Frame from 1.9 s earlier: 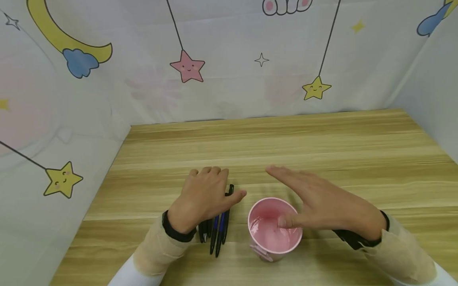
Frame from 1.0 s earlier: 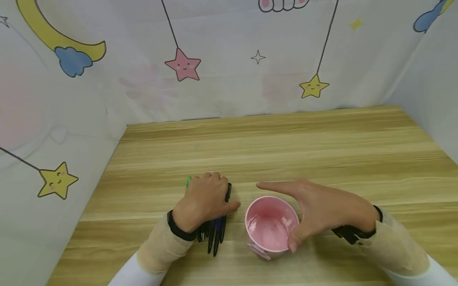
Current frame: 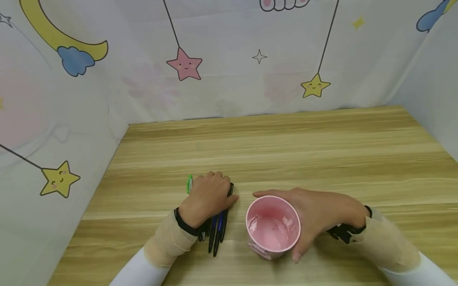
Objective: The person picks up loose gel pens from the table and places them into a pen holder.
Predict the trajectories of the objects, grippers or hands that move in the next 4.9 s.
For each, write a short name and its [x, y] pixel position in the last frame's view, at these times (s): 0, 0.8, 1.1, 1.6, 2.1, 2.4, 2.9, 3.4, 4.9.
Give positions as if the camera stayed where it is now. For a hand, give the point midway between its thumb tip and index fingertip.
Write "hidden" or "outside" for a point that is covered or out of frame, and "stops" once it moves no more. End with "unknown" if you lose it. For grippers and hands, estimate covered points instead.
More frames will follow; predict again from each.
black gel pen: [226, 214] [226, 210] [228, 204] [238, 200] [241, 229] [244, 222] [240, 212] [241, 202] [237, 190]
left hand: [225, 193] [220, 191] [222, 187] [232, 184] [245, 206] [247, 208] [245, 207] [246, 196] [237, 176]
right hand: [267, 223] [266, 232] stops

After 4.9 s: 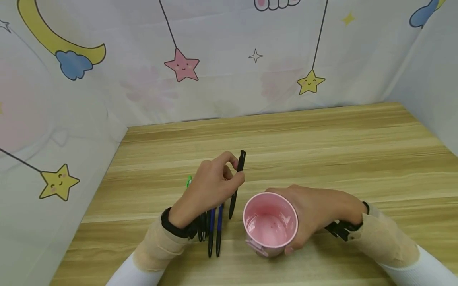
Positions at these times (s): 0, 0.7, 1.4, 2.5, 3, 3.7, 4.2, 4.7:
black gel pen: [237, 184] [236, 179] [237, 176] [256, 192] [260, 201] [266, 219] stops
left hand: [236, 172] [236, 165] [235, 159] [250, 184] [253, 193] [256, 190] [254, 186] [253, 184]

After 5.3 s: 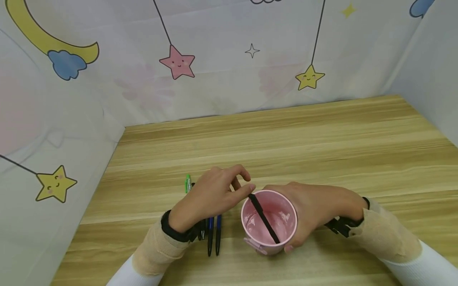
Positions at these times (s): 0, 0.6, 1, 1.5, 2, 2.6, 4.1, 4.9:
left hand: [247, 184] [244, 187] [241, 187] [237, 185] [232, 185] [222, 193] [226, 193] [232, 189]

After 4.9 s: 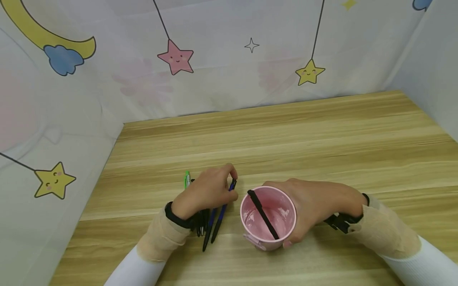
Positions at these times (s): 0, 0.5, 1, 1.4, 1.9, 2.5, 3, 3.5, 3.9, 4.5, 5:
blue gel pen with black grip: [223, 211] [228, 204] [230, 200] [231, 197] [231, 193] [231, 188] [230, 184] [230, 182] [229, 180] [230, 176] [225, 172]
left hand: [231, 185] [234, 179] [234, 174] [235, 171] [234, 167] [230, 161] [227, 156] [225, 153] [223, 151] [221, 147] [213, 142]

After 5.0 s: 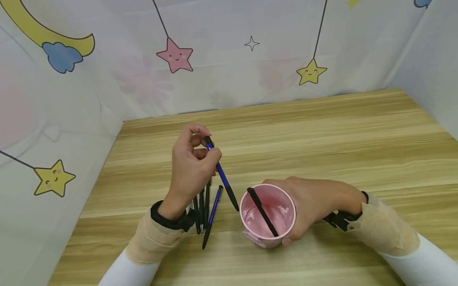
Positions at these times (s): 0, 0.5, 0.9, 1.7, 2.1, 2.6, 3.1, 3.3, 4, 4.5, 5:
blue gel pen with black grip: [222, 174] [219, 171] [222, 171] [229, 176] [234, 179] [239, 184] [260, 212] stops
left hand: [211, 144] [205, 141] [206, 143] [214, 149] [221, 155] [229, 159] [230, 162] stops

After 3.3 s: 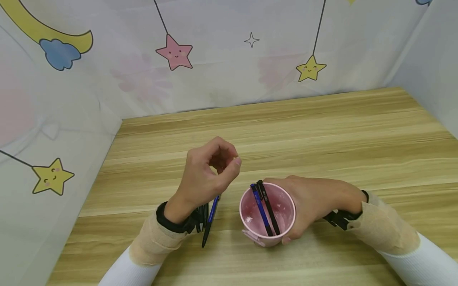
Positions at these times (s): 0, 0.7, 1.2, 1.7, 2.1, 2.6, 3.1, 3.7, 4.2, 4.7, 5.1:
left hand: [233, 160] [236, 159] [236, 160] [234, 160] [233, 162] [233, 164] [235, 165] [234, 169] [232, 172] [229, 175] [227, 178]

